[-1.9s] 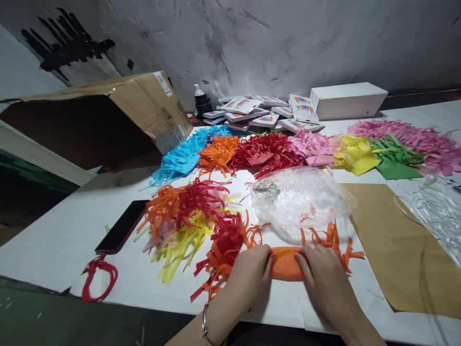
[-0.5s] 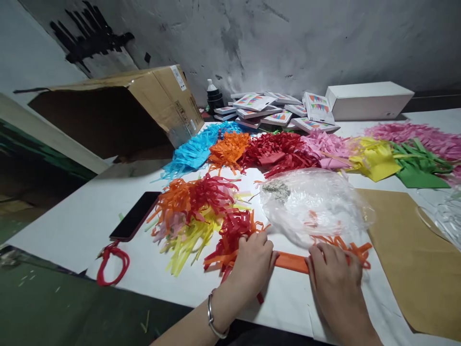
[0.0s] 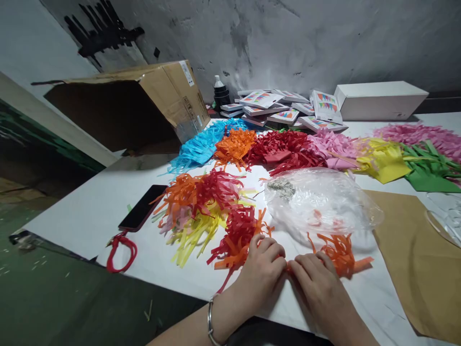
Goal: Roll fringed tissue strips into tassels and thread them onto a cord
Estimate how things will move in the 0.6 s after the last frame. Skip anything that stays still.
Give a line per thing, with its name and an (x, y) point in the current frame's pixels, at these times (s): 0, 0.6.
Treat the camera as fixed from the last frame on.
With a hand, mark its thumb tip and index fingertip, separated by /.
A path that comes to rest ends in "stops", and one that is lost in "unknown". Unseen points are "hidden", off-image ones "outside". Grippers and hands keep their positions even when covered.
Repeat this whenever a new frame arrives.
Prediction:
right hand: (297, 272)/(289, 272) (319, 267)/(317, 274)

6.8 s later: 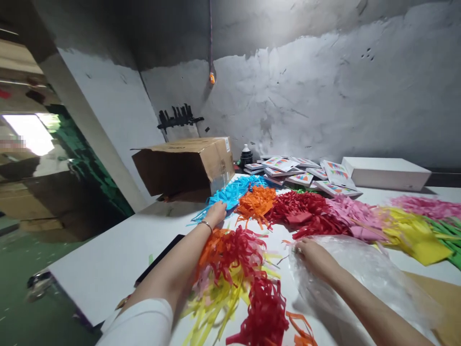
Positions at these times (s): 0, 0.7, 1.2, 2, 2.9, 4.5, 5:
orange fringed tissue tassel: (303, 332) (303, 332) (303, 332) (303, 332) (303, 332) (303, 332) (262, 324)
stack of blue fringed tissue: hidden (245, 241) (265, 280) outside outside (221, 183) (231, 207)
red tissue tassel: (264, 309) (264, 309) (264, 309) (264, 309) (264, 309) (264, 309) (280, 305)
right hand: (294, 251)/(295, 250) (275, 230)/(275, 223) (293, 243)/(293, 238) outside outside unknown

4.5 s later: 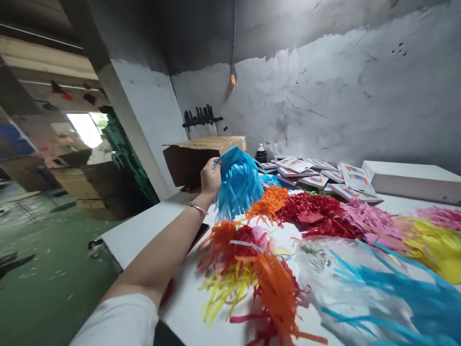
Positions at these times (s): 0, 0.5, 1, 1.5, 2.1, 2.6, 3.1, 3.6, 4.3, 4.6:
orange fringed tissue tassel: (277, 286) (268, 304) (239, 266) stops
stack of blue fringed tissue: (237, 179) (244, 202) stops
red tissue tassel: (274, 317) (286, 292) (260, 260) stops
left hand: (224, 163)/(224, 161) (285, 296)/(291, 263) (285, 317)/(297, 294) outside outside outside outside outside outside outside

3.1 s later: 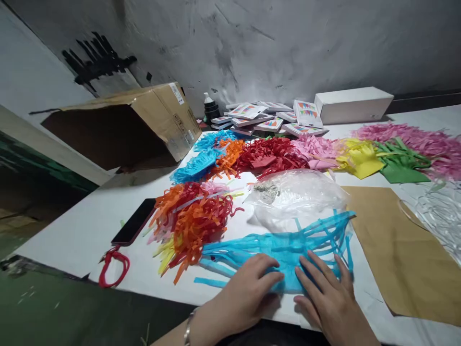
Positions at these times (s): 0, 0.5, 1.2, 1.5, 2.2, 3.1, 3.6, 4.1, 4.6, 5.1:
blue fringed tissue tassel: (287, 259) (293, 258) (292, 265) (293, 265) (290, 261) (288, 249) (288, 252) (285, 252) (283, 252) (294, 251)
left hand: (271, 289)/(281, 277) (282, 290)/(289, 280) (281, 295)/(284, 286) (283, 296)/(285, 286) (278, 268)/(281, 275) (279, 241)/(278, 237) (277, 259)/(283, 259) (269, 246)/(267, 253) (269, 244)/(266, 251) (281, 257)/(279, 261)
right hand: (296, 290)/(295, 272) (330, 296)/(315, 282) (315, 295)/(306, 297) (313, 287)/(308, 295) (305, 269)/(299, 273) (304, 256)/(295, 259) (305, 264)/(293, 259) (302, 245)/(306, 257) (303, 255)/(294, 258) (312, 252)/(301, 239)

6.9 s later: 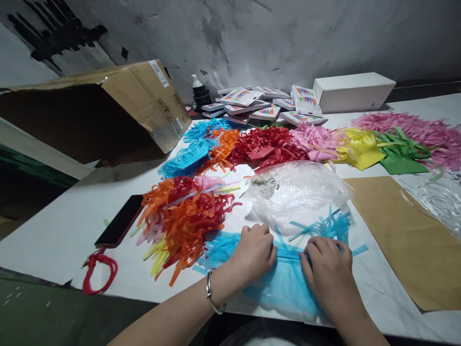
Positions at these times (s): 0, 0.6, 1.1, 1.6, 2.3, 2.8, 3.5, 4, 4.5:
blue fringed tissue tassel: (288, 255) (287, 252) (289, 254) (292, 253) (303, 255) (316, 265) (308, 274) (298, 250) (296, 227)
left hand: (274, 246)/(270, 251) (279, 255)/(275, 259) (278, 252)/(278, 254) (279, 247)/(276, 249) (288, 272)/(291, 248) (313, 283)/(327, 273) (327, 269)/(317, 269) (297, 233)/(301, 227) (285, 217)/(290, 218)
right hand: (306, 248)/(303, 255) (294, 253)/(291, 259) (303, 255)/(297, 263) (307, 253)/(303, 257) (345, 244)/(340, 238) unknown

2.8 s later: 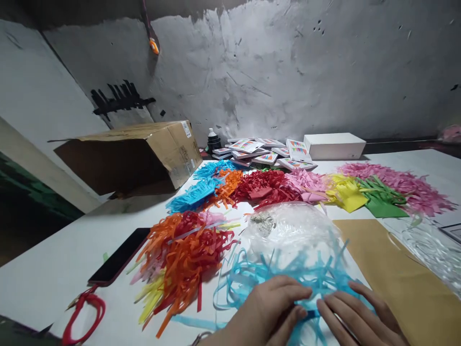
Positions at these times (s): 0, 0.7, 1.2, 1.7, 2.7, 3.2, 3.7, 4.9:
blue fringed tissue tassel: (306, 303) (300, 313) (291, 288) (294, 269) (287, 277) (287, 280) (286, 294) (279, 319)
left hand: (303, 321)/(316, 311) (315, 305)/(309, 310) (290, 270)/(294, 264) (282, 257)/(287, 259) (284, 227)/(288, 230) (298, 229)/(292, 229) (289, 262)/(287, 257) (285, 323)/(281, 322)

